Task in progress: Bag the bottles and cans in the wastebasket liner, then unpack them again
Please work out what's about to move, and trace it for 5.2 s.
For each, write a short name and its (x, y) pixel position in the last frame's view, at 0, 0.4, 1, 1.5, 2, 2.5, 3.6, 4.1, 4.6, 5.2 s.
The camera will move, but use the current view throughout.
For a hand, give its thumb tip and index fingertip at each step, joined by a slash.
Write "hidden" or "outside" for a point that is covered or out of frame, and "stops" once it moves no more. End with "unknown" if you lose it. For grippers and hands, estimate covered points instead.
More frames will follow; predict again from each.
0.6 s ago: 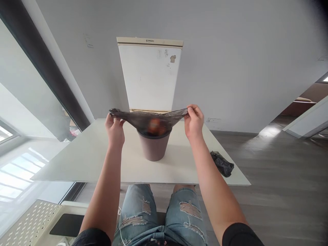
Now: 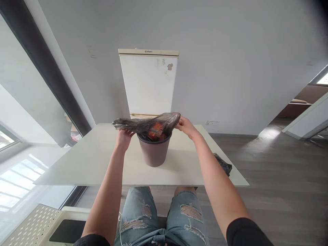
black liner filled with bottles and cans: (153, 128) (152, 127) (153, 129) (155, 131) (156, 132) (157, 134) (154, 135) (153, 134) (154, 137) (153, 127)
left hand: (128, 127)/(127, 125) (120, 117)/(120, 119) (132, 126)/(134, 121) (137, 110)/(139, 116) (156, 124)/(156, 120) (157, 122)/(157, 124) (155, 124)/(154, 130) (147, 122)/(148, 123) (152, 121)/(152, 118) (144, 128)/(144, 122)
right hand: (174, 126)/(173, 120) (179, 114)/(179, 116) unknown

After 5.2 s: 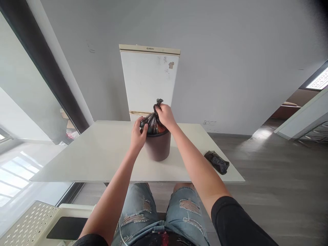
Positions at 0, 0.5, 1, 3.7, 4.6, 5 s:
mauve plastic wastebasket: (158, 144) (156, 145) (157, 144) (161, 134) stops
black liner filled with bottles and cans: (155, 124) (155, 126) (157, 125) hidden (201, 143) (204, 153)
left hand: (147, 124)/(146, 118) (152, 130)/(142, 121) (148, 127)/(143, 122) (143, 157)/(142, 154) stops
right hand: (154, 105)/(158, 112) (162, 105)/(163, 112) (171, 105)/(170, 114) unknown

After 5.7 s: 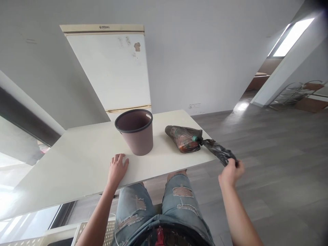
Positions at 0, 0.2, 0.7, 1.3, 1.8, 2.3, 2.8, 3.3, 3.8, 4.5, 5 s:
spare black bin liner: (221, 152) (218, 156) (120, 169) (115, 172) (118, 172) (114, 173) (114, 180) stops
right hand: (227, 157)/(229, 158) (222, 166)/(224, 165) (131, 163)/(131, 165) (127, 156)/(134, 163) (132, 152)/(135, 159) (131, 152)/(129, 159) (126, 170)/(125, 168) stops

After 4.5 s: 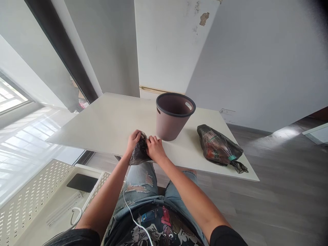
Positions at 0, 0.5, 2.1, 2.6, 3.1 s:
spare black bin liner: (139, 150) (139, 150) (146, 152) (145, 152) hidden

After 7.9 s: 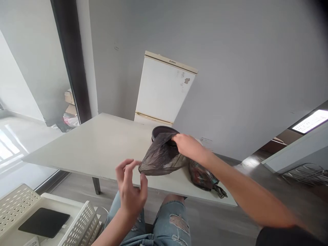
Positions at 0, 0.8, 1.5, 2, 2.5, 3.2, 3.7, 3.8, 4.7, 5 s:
mauve plastic wastebasket: (163, 134) (163, 134) (163, 134) (163, 134) (163, 134) (170, 137) (190, 137) (197, 138) (200, 139) (201, 139)
spare black bin liner: (162, 155) (173, 145) (170, 146) (169, 146) (169, 145) (171, 136) (191, 134) (197, 136) (201, 137) (202, 137)
left hand: (142, 175)/(143, 168) (153, 149)/(151, 143) (149, 155)/(148, 149) (150, 159)/(147, 149) (145, 161)/(143, 150) (137, 154)/(136, 148) stops

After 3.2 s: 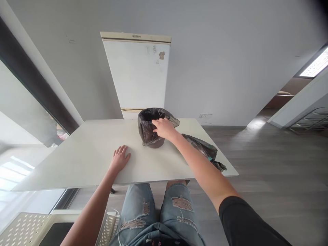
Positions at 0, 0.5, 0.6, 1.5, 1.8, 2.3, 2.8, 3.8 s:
mauve plastic wastebasket: (153, 128) (178, 121) (186, 120) (189, 120) stops
black liner filled with bottles and cans: (204, 150) (204, 150) (204, 150) (204, 150) (204, 150) (204, 150) (204, 150) (162, 135)
spare black bin liner: (155, 126) (178, 117) (186, 117) (189, 118) stops
left hand: (129, 153)/(128, 147) (129, 153)/(128, 147) (129, 153)/(128, 147) (128, 153)/(127, 147) (128, 153)/(128, 147) (128, 153)/(128, 147) (128, 152)/(127, 147) (138, 152)/(139, 147)
right hand: (154, 129)/(153, 127) (179, 121)/(179, 117) (187, 122)/(188, 117) (186, 123)/(189, 116) (208, 103)/(209, 107) (199, 120)/(201, 125) (220, 146)/(217, 146) (159, 148)/(162, 150)

